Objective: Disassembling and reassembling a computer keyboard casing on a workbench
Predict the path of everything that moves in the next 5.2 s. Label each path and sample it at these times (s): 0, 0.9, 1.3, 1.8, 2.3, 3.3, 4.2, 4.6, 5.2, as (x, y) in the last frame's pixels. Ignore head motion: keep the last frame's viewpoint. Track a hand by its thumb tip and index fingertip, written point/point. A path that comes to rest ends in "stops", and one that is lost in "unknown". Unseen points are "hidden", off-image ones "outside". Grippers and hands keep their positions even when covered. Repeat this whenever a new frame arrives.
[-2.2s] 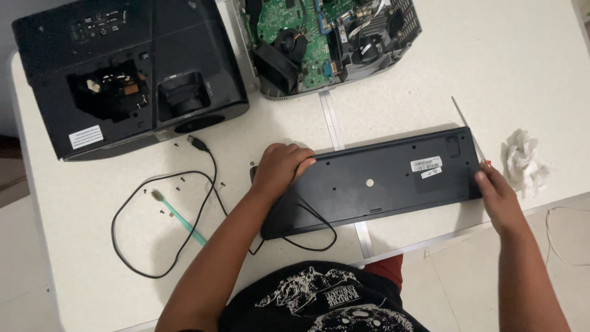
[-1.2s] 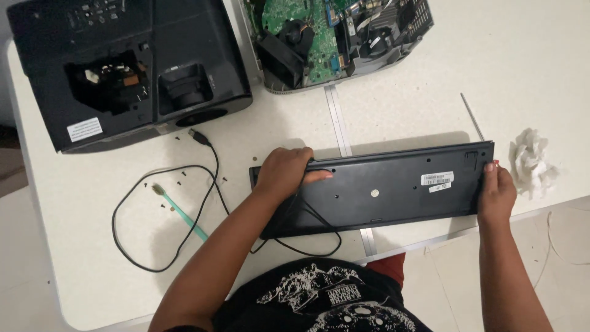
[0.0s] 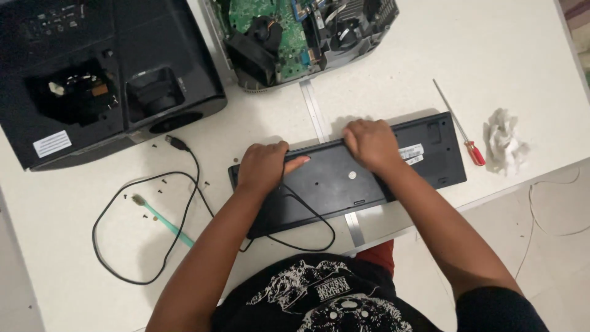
black wired keyboard: (350, 174) (346, 173) (346, 175) (343, 176) (343, 181) (348, 166) (344, 162) (346, 160) (346, 152)
left hand: (307, 162)/(284, 156) (297, 155)/(279, 153) (292, 149)/(277, 151) (301, 203)/(274, 168) (309, 227)/(301, 183) (309, 219)/(315, 191) (295, 202)/(303, 174) (296, 202)/(300, 171) (297, 200)/(295, 165)
right hand: (342, 132)/(347, 134) (390, 115)/(395, 114) (326, 165)/(331, 137) (326, 165)/(330, 138) (320, 228)/(309, 196) (386, 199)/(394, 179) (357, 192)/(350, 175) (361, 187)/(360, 177) (362, 172)/(364, 174)

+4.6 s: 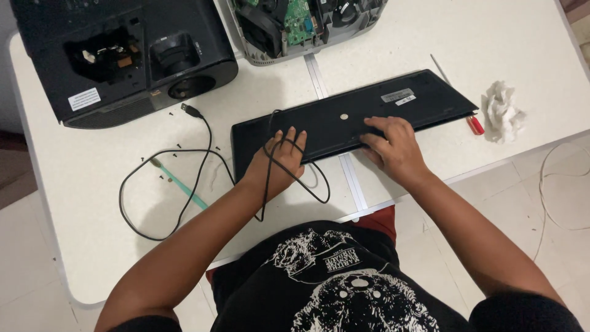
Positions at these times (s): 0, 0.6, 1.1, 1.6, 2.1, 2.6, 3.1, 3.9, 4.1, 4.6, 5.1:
black wired keyboard: (347, 121) (346, 113) (348, 110) (346, 109) (339, 131) stops
left hand: (300, 164)/(304, 133) (301, 161)/(299, 127) (299, 154)/(301, 123) (300, 153)/(300, 121) (299, 173)/(311, 149) (316, 175)/(329, 155) (316, 176)/(326, 155) (312, 156)/(302, 107) (333, 175)/(340, 109) (329, 177)/(343, 119) (329, 177)/(343, 120)
right hand: (361, 146)/(360, 134) (362, 133)/(364, 133) (362, 131)/(368, 120) (372, 122)/(383, 121) (465, 120)/(470, 117) (445, 124)/(451, 119) (428, 125)/(430, 135) (424, 125)/(429, 127) (412, 141)/(424, 136) (358, 167)/(364, 153) (348, 166)/(350, 158)

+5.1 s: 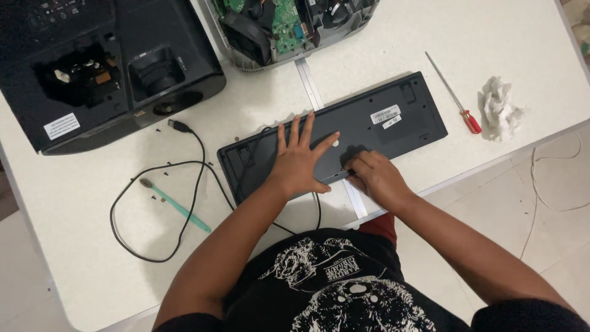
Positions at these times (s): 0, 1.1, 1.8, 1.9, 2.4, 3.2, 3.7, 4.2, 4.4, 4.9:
left hand: (327, 191)/(338, 132) (327, 193)/(339, 134) (327, 191)/(340, 134) (327, 191)/(340, 134) (331, 188)/(336, 127) (337, 190)/(331, 120) (313, 181)/(319, 153) (297, 167)/(307, 148) (296, 174)/(304, 152) (296, 176)/(304, 152)
right hand: (346, 177)/(347, 168) (416, 95)/(403, 86) (374, 164)/(371, 138) (359, 179)/(354, 160) (344, 181)/(343, 154) (349, 183)/(333, 154) (345, 179)/(333, 153) (352, 160)/(344, 131) (354, 167)/(349, 139) (350, 166)/(345, 142)

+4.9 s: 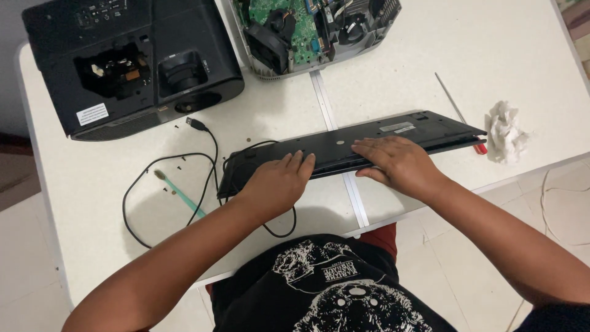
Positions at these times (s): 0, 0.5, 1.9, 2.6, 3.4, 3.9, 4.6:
black wired keyboard: (346, 151) (347, 147) (337, 184) (342, 200) (345, 216) (345, 214) (365, 162)
left hand: (303, 178)/(313, 155) (312, 163)/(311, 146) (310, 161)/(299, 166) (319, 214)/(313, 202) (317, 242)/(321, 235) (332, 244)/(326, 219) (234, 213)/(232, 184)
right hand: (356, 172)/(353, 148) (358, 160)/(356, 136) (324, 150)/(327, 150) (353, 209)/(360, 190) (356, 237)/(361, 223) (351, 234)/(346, 214) (376, 180)/(373, 168)

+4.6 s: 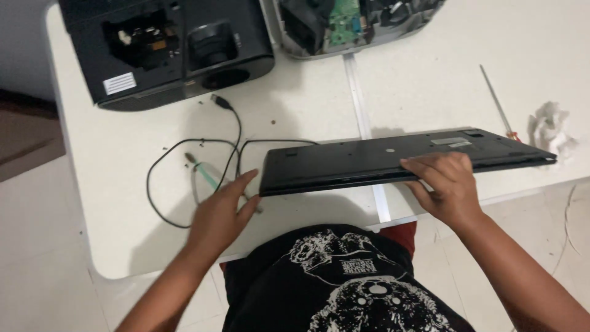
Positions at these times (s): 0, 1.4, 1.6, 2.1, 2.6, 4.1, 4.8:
black wired keyboard: (395, 160) (393, 161) (391, 160) (386, 155) (385, 153) (382, 146) (379, 142)
left hand: (254, 200)/(254, 170) (298, 194)/(305, 191) (297, 192)/(296, 190) (294, 191)/(291, 188) (302, 188)/(299, 192) (298, 170)/(299, 179) (292, 166)/(294, 172)
right hand: (404, 180)/(403, 167) (407, 187)/(406, 183) (399, 208)/(403, 194) (348, 186)/(332, 204) (353, 177)/(335, 207) (376, 174)/(375, 157) (508, 113)/(499, 101)

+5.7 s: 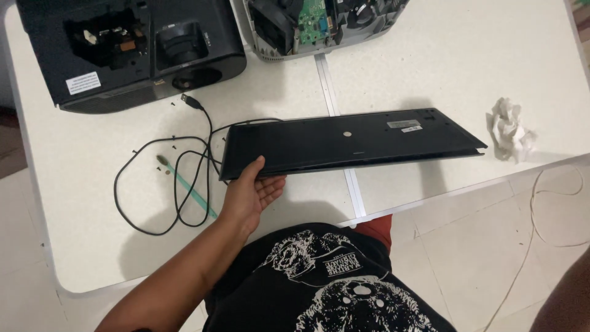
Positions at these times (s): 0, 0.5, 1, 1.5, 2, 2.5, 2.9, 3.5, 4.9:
black wired keyboard: (348, 141) (351, 143) (353, 147) (355, 143) (351, 142) (353, 142) (357, 142) (358, 142) (357, 150)
red-handled screwdriver: (443, 139) (428, 157) (436, 146) (539, 139) (476, 117) (477, 111) (402, 82) (497, 80) (515, 129)
left hand: (264, 156)/(271, 171) (263, 154)/(272, 172) (324, 172)/(319, 140) (324, 164)/(311, 152) (325, 164)/(311, 151) (331, 163)/(326, 140) (331, 165)/(327, 141) stops

